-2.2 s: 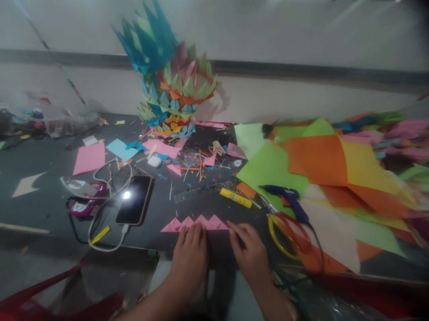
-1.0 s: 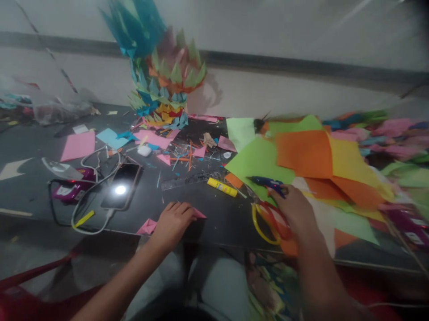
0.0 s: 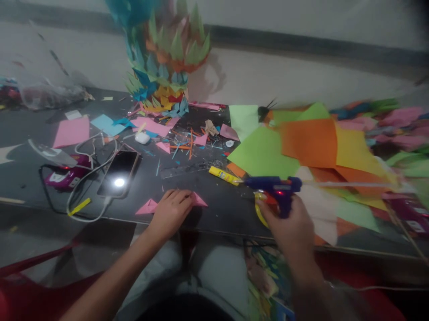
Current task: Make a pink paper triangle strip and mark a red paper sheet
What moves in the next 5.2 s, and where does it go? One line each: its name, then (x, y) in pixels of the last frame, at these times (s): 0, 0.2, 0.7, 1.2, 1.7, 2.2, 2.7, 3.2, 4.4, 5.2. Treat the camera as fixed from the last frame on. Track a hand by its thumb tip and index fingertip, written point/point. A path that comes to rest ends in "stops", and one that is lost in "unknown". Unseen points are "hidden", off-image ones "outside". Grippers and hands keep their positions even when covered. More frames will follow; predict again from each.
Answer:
blue hot glue gun: (276, 188) (245, 198) (232, 202) (232, 202) (233, 205) (234, 207) (234, 205) (232, 205) (233, 208) (238, 207)
right hand: (259, 199)/(276, 196) (244, 206)/(255, 201) (236, 208)/(242, 204) (235, 209)/(241, 205) (238, 210)/(244, 208) (243, 211)/(248, 210) (240, 210)/(245, 206) (237, 211)/(242, 204) (240, 213)/(245, 208) (245, 213)/(251, 209)

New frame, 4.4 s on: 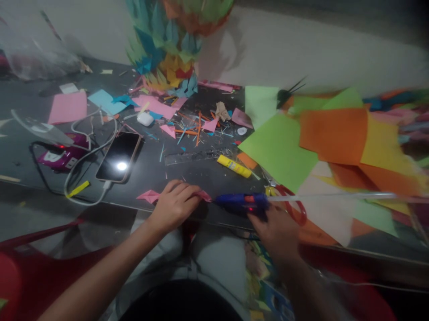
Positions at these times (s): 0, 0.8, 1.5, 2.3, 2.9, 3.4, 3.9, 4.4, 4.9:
blue hot glue gun: (244, 202) (250, 202) (274, 185) (303, 165) stops
folded pink paper triangle: (169, 130) (169, 130) (169, 130) (161, 130) (219, 183) (212, 186) (210, 185) (209, 187) (209, 188)
left hand: (198, 198)/(199, 200) (199, 197)/(199, 200) (198, 193)/(201, 194) (197, 189)/(199, 190) stops

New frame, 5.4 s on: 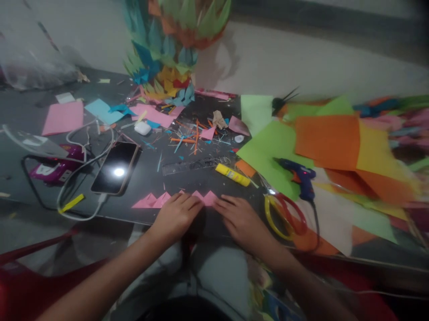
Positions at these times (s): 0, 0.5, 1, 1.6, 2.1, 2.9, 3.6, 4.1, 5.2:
yellow glue stick: (233, 175) (226, 175) (212, 197) (216, 200) (219, 202) (217, 200) (218, 208) (217, 200) (218, 214)
left hand: (197, 208)/(203, 205) (193, 215)/(202, 206) (188, 220)/(196, 212) (228, 202)/(221, 183) (229, 209)/(224, 191) (227, 204)/(224, 185) (228, 220)/(226, 196) (227, 203)/(222, 183) (231, 234)/(225, 204)
right hand: (223, 212)/(212, 205) (229, 179)/(221, 170) (221, 207)/(206, 194) (211, 212)/(205, 194) (214, 220)/(208, 200) (211, 216)/(207, 197) (219, 230)/(210, 211) (214, 217)/(209, 198) (225, 233)/(211, 218)

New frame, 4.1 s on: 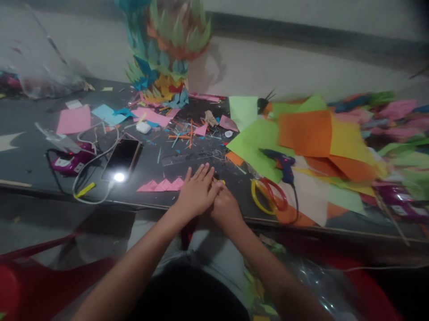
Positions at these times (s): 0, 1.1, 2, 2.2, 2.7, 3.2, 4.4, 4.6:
blue hot glue gun: (282, 160) (282, 160) (282, 160) (283, 160) (294, 155) (256, 179) (232, 186) (231, 186)
yellow glue stick: (210, 183) (211, 192) (227, 171) stops
left hand: (218, 183)/(215, 169) (221, 206)/(217, 185) (194, 184)/(197, 185) (195, 184)/(196, 186) (192, 188)/(198, 187) (193, 187)/(196, 187) (194, 188)/(196, 191) (193, 189)/(196, 191)
right hand: (208, 197)/(204, 182) (217, 207)/(206, 197) (253, 171)/(256, 169) (278, 168)/(286, 171) (291, 161)/(292, 170) (243, 185)/(257, 183) (234, 190)/(237, 187) (235, 189)/(236, 187)

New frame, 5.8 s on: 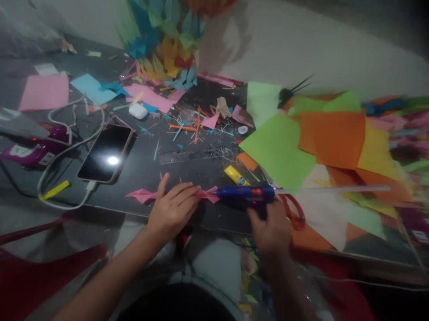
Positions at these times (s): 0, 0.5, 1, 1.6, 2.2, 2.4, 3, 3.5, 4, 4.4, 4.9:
blue hot glue gun: (249, 196) (250, 195) (281, 191) (298, 176) stops
yellow glue stick: (238, 177) (238, 177) (238, 177) (238, 177) (239, 173) (221, 186) (220, 199) (221, 192) stops
left hand: (196, 199)/(200, 201) (196, 199)/(201, 200) (196, 195)/(199, 195) (198, 193)/(200, 193) (197, 193)/(198, 196) stops
right hand: (251, 203)/(254, 197) (250, 202)/(254, 195) (265, 196)/(279, 194) (303, 184)/(308, 183) (242, 181)/(238, 168) (231, 194)/(218, 179) (225, 219)/(214, 199) (218, 202)/(216, 184) (217, 207)/(215, 188) stops

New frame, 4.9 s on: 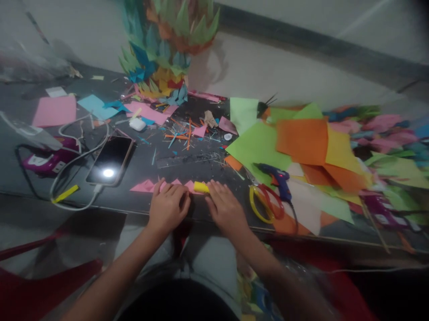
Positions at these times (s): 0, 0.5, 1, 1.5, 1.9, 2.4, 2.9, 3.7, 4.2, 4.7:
yellow glue stick: (210, 188) (211, 190) (210, 192) (211, 193) (211, 190) (211, 188) (211, 192) (210, 185) (215, 175) (222, 175)
right hand: (208, 202)/(206, 186) (207, 202)/(207, 187) (206, 207)/(206, 189) (208, 206)/(207, 190) (207, 199)/(207, 185) (208, 199)/(208, 185) (207, 207)/(206, 190) (209, 190)/(208, 177) (219, 175)/(215, 168) (196, 203)/(193, 190)

